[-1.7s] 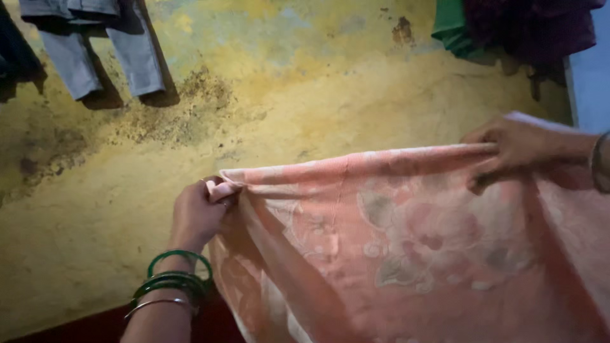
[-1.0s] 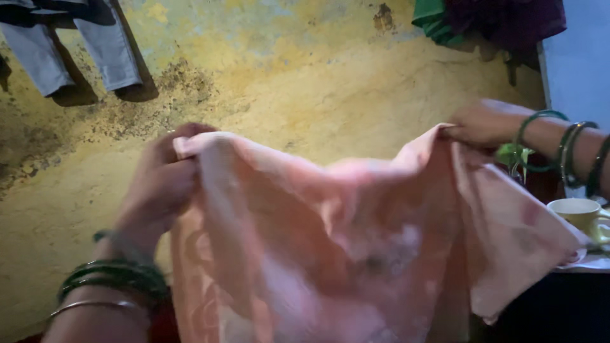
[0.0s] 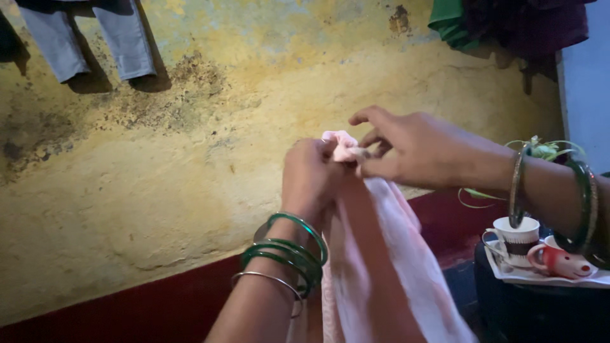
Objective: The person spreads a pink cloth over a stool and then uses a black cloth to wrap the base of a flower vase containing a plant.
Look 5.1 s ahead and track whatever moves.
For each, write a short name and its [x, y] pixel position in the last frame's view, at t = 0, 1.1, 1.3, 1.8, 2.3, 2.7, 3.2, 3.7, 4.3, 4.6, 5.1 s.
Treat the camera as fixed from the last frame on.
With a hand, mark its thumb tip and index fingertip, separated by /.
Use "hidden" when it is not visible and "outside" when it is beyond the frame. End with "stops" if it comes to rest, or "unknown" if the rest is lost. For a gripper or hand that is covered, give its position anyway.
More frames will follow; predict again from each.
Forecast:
pink floral cloth: [381, 257] [326, 217] [334, 215] [327, 243] [326, 241] [324, 240] [324, 239] [322, 235] [325, 243] stops
left hand: [350, 156]/[341, 156] [254, 164]/[223, 131] [306, 197]/[290, 187] [311, 229]/[295, 229] [305, 225]/[289, 220] [295, 234]/[292, 232] [310, 230]/[290, 232] [302, 233]/[288, 231] [292, 238]/[271, 238] [288, 239]/[280, 241] [273, 244]/[248, 250]
right hand: [358, 170]/[355, 124] [378, 133]/[389, 106] [339, 197]/[338, 176] [329, 229]/[335, 222] [323, 224]/[330, 217] [325, 227]/[330, 219] [336, 229]/[340, 220] [328, 231]/[338, 222] [326, 233]/[333, 224] stops

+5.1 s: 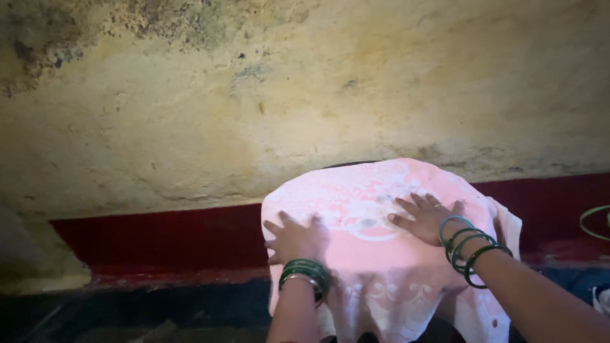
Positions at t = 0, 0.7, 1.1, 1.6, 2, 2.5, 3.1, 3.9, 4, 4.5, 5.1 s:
pink floral cloth: [381, 233] [377, 237] [377, 230] [388, 232] [379, 229] [380, 229] [388, 234] [382, 234] [374, 228] [373, 232] [372, 221]
left hand: [311, 217]/[275, 214] [276, 210]/[282, 212] [277, 225]/[278, 239] [308, 201]/[284, 201] [353, 218]/[324, 203] [351, 216]/[323, 203] [348, 217]/[324, 207] [411, 225]/[384, 205] [413, 222]/[385, 203] [412, 223]/[383, 202] [408, 219]/[367, 203]
right hand: [392, 221]/[398, 200] [391, 224]/[396, 203] [389, 221]/[397, 201] [386, 218]/[395, 198] [383, 218]/[392, 198] [380, 213]/[390, 194] [425, 227]/[426, 207] [521, 194]/[528, 209] [487, 185]/[489, 188] [475, 191]/[486, 193] [414, 219]/[413, 200]

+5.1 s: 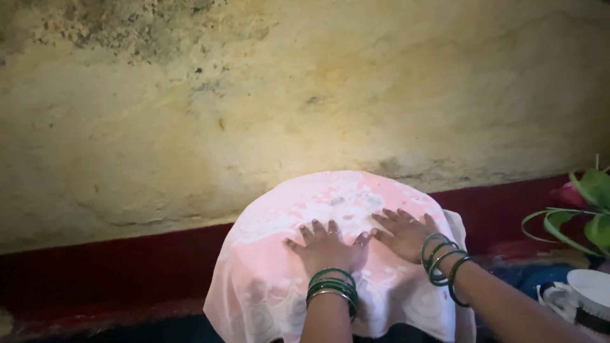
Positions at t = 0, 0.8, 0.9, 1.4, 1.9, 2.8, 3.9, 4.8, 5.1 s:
pink floral cloth: [334, 238] [347, 244] [349, 245] [347, 244] [342, 239] [354, 247] [358, 244] [364, 242] [358, 238]
left hand: [367, 235]/[329, 220] [371, 239]/[337, 223] [372, 239]/[338, 223] [362, 239]/[333, 225] [368, 248]/[348, 241] [362, 255]/[344, 237] [374, 259]/[350, 238] [354, 229]/[335, 212] [358, 226]/[342, 221]
right hand: [375, 234]/[375, 215] [380, 238]/[380, 218] [386, 234]/[389, 216] [376, 220]/[378, 202] [364, 233]/[363, 215] [389, 281]/[405, 267] [399, 271]/[392, 268] [414, 308]/[402, 295] [402, 283]/[393, 275]

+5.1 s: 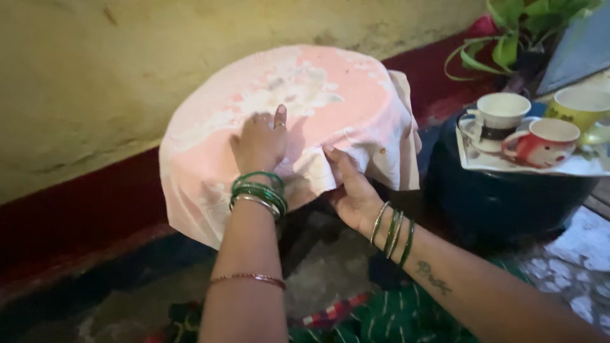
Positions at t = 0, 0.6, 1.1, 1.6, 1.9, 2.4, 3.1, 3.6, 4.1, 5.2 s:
pink floral cloth: [286, 124] [281, 127] [272, 132] [269, 132] [272, 125] [265, 124] [275, 128] [276, 130] [284, 125] [282, 130]
left hand: [284, 112]/[269, 115] [290, 120]/[264, 115] [287, 127]/[256, 122] [277, 128]/[250, 122] [271, 131]/[248, 128] [247, 115]/[227, 112] [261, 122]/[240, 113] [217, 98]/[204, 108] [211, 97]/[196, 114] [232, 97]/[212, 105]
right hand: [331, 150]/[324, 148] [335, 177]/[324, 184] [302, 128]/[303, 107] [277, 125]/[274, 110] [273, 120]/[280, 109] [269, 122]/[276, 112] [257, 102]/[260, 95] [258, 104]/[262, 96] [276, 92]/[287, 83] [251, 84]/[267, 79]

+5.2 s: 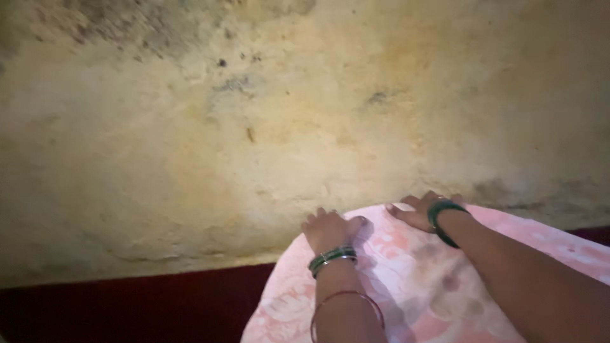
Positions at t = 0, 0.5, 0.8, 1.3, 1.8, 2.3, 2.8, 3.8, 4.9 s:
pink floral cloth: [424, 281] [415, 278] [416, 264] [421, 273] [413, 286] [417, 296] [427, 303] [430, 300] [418, 296]
left hand: [363, 221]/[333, 221] [356, 217]/[334, 224] [356, 215]/[333, 217] [377, 249]/[362, 249] [387, 291]/[349, 258] [390, 291]/[354, 258] [398, 300]/[376, 289] outside/[399, 295] outside/[393, 296]
right hand: [390, 207]/[406, 199] [409, 183]/[421, 195] [433, 221]/[444, 206] [416, 249]/[429, 221] [438, 224]/[447, 206] [436, 248]/[433, 220] [488, 336]/[470, 273] outside/[488, 292] [502, 339]/[478, 282]

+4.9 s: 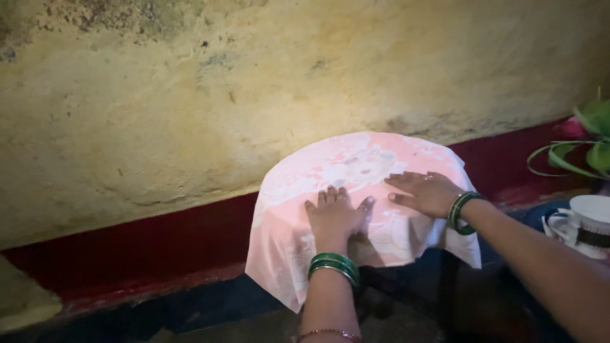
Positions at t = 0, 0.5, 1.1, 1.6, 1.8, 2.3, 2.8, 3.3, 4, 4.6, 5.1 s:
left hand: [372, 201]/[340, 187] [360, 200]/[340, 185] [366, 199]/[341, 188] [383, 196]/[362, 185] [384, 194]/[364, 184] [475, 242]/[465, 228] [522, 297]/[515, 287] [493, 315]/[484, 304] [327, 328]/[329, 326] outside [314, 331]/[317, 328]
right hand: [393, 199]/[388, 180] [394, 195]/[392, 182] [390, 198]/[386, 182] [388, 197]/[385, 179] [389, 198]/[386, 179] [515, 272]/[495, 248] outside outside/[539, 336] outside outside outside

